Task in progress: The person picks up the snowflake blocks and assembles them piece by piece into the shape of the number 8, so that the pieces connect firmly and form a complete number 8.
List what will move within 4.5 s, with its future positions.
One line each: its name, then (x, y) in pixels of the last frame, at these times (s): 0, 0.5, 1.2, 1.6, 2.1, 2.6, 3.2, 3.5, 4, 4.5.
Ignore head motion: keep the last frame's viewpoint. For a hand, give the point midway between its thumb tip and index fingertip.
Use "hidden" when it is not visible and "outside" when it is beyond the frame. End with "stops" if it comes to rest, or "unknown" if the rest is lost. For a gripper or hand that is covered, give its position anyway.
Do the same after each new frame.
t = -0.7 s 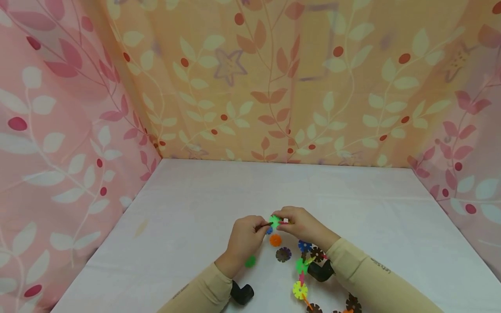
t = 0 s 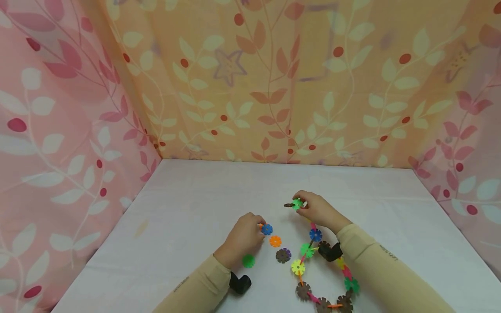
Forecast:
brown snowflake block: (289, 205) (299, 202) (304, 201) (303, 204) stops
blue snowflake block: (267, 230) (268, 230) (267, 230) (286, 236) (286, 235) (291, 209) stops
left hand: (263, 233) (265, 231) (267, 227) (275, 232) (285, 237) (289, 209) (288, 208) (287, 207) (289, 209) (291, 210)
right hand: (294, 207) (301, 206) (304, 205) (304, 207) (305, 209) (303, 211) (301, 211) stops

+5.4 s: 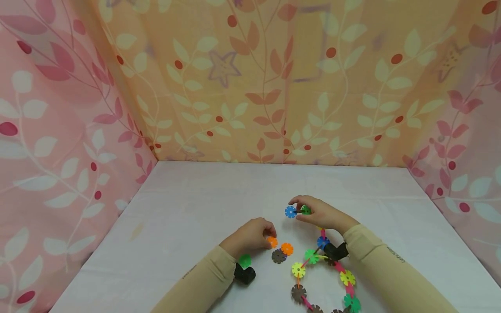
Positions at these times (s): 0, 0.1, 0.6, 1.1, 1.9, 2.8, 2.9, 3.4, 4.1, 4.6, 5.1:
blue snowflake block: (290, 211) (291, 212) (289, 212) (288, 205) (294, 205) (307, 201) stops
orange snowflake block: (272, 242) (271, 241) (278, 219) (280, 209) (287, 210) (299, 202) (299, 202) (298, 204) stops
orange snowflake block: (287, 249) (287, 249) (287, 249) (287, 249) (287, 249) (291, 222) (289, 216) (288, 209) stops
left hand: (273, 245) (272, 244) (276, 224) (280, 213) (285, 226) (290, 224) (288, 217) (285, 209) (286, 208) (288, 212) (286, 224)
right hand: (292, 213) (291, 214) (290, 213) (288, 207) (294, 207) (304, 203) (304, 204) (299, 206) (297, 207) (297, 208) (298, 211)

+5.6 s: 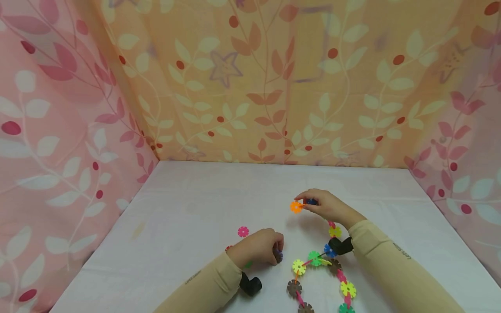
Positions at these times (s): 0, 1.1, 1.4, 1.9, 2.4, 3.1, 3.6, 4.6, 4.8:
blue snowflake block: (312, 202) (311, 203) (310, 203) (307, 204) (314, 201) (335, 220) hidden hidden hidden
orange snowflake block: (296, 206) (296, 206) (295, 205) (294, 204) (302, 202) (321, 208) (324, 210) (317, 208) (317, 208)
brown snowflake block: (278, 256) (289, 213) (287, 210) (287, 207) (295, 207) (312, 211) (316, 216) (309, 214) (309, 212)
purple snowflake block: (281, 252) (281, 252) (281, 252) (281, 252) (281, 252) (281, 252) (280, 250) (300, 218) (300, 217)
left hand: (277, 259) (290, 216) (288, 213) (288, 210) (301, 259) (288, 249) (279, 254) (298, 218) (298, 217)
right hand: (299, 205) (297, 204) (295, 205) (293, 206) (302, 204) (318, 211) (319, 215) (311, 213) (311, 213)

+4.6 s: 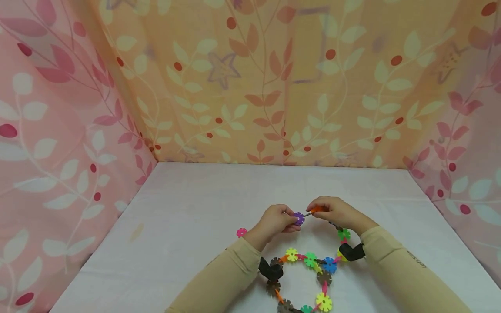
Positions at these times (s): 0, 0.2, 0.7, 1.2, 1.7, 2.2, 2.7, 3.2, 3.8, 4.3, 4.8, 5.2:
orange snowflake block: (315, 210) (316, 209) (315, 208) (314, 209) (315, 207) (317, 213) (317, 211) (315, 208) (312, 209) (312, 210) (319, 208) (326, 211)
brown snowflake block: (308, 215) (307, 213) (307, 212) (306, 214) (308, 210) (311, 215) (310, 213) (308, 209) (305, 209) (306, 211) (313, 208) (320, 211)
purple snowflake block: (298, 219) (298, 218) (298, 216) (296, 218) (301, 212) (304, 219) (302, 215) (301, 211) (298, 210) (298, 213) (306, 209) (313, 213)
pink snowflake block: (242, 233) (242, 233) (242, 233) (242, 233) (242, 233) (242, 233) (283, 221) (293, 216) (291, 215) (291, 218) (299, 214) (307, 218)
left hand: (297, 219) (297, 218) (296, 217) (292, 218) (248, 223) (240, 234) (280, 226) (292, 221) (291, 221) (293, 223) (284, 263) (279, 261)
right hand: (310, 214) (310, 214) (307, 215) (305, 217) (305, 213) (302, 220) (300, 219) (299, 214) (296, 214) (296, 217) (303, 213) (312, 217)

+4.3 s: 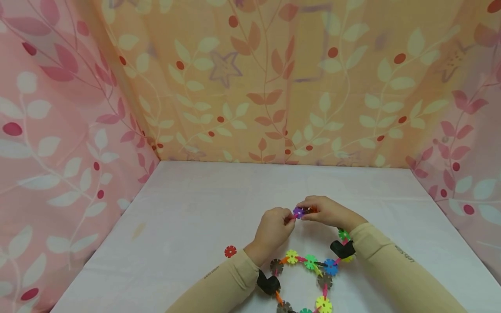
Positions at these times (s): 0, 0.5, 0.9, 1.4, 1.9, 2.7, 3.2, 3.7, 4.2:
blue snowflake block: hidden (340, 227) (346, 230) (349, 242) stops
orange snowflake block: (313, 210) (320, 207) (327, 210) hidden hidden hidden hidden (333, 231) (332, 230)
brown snowflake block: (307, 210) (314, 207) (321, 210) (325, 217) (319, 220) hidden hidden hidden hidden
purple snowflake block: (299, 212) (307, 208) (314, 212) (319, 219) (313, 220) (312, 221) (313, 221) (316, 217) (315, 216)
pink snowflake block: (292, 217) (300, 213) (308, 217) (312, 224) (306, 225) (305, 226) (306, 228) (310, 222) (309, 221)
red snowflake block: (230, 251) (230, 251) (230, 251) (230, 251) (230, 251) (231, 255) (256, 229) (291, 224) (300, 223)
left hand: (294, 222) (285, 261) (280, 260) (275, 238) (267, 233) (225, 254) (254, 229) (290, 224) (297, 222)
right hand: (297, 216) (304, 212) (313, 217) (317, 225) (311, 227) (307, 226) (309, 228) (310, 225) (307, 224)

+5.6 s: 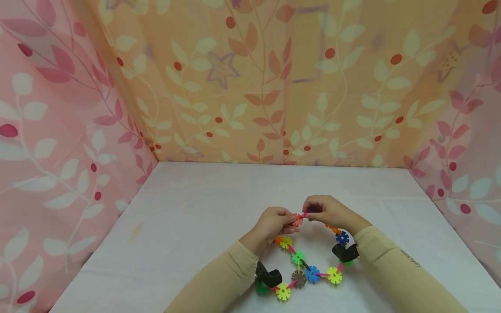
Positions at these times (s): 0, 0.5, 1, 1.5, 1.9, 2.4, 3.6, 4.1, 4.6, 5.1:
red snowflake block: (297, 220) (297, 223) (298, 218) (293, 218) (295, 216) (292, 216) (286, 213) (293, 217) (289, 215) (294, 218)
left hand: (297, 219) (297, 221) (297, 219) (295, 217) (294, 217) (290, 215) (285, 214) (291, 215) stops

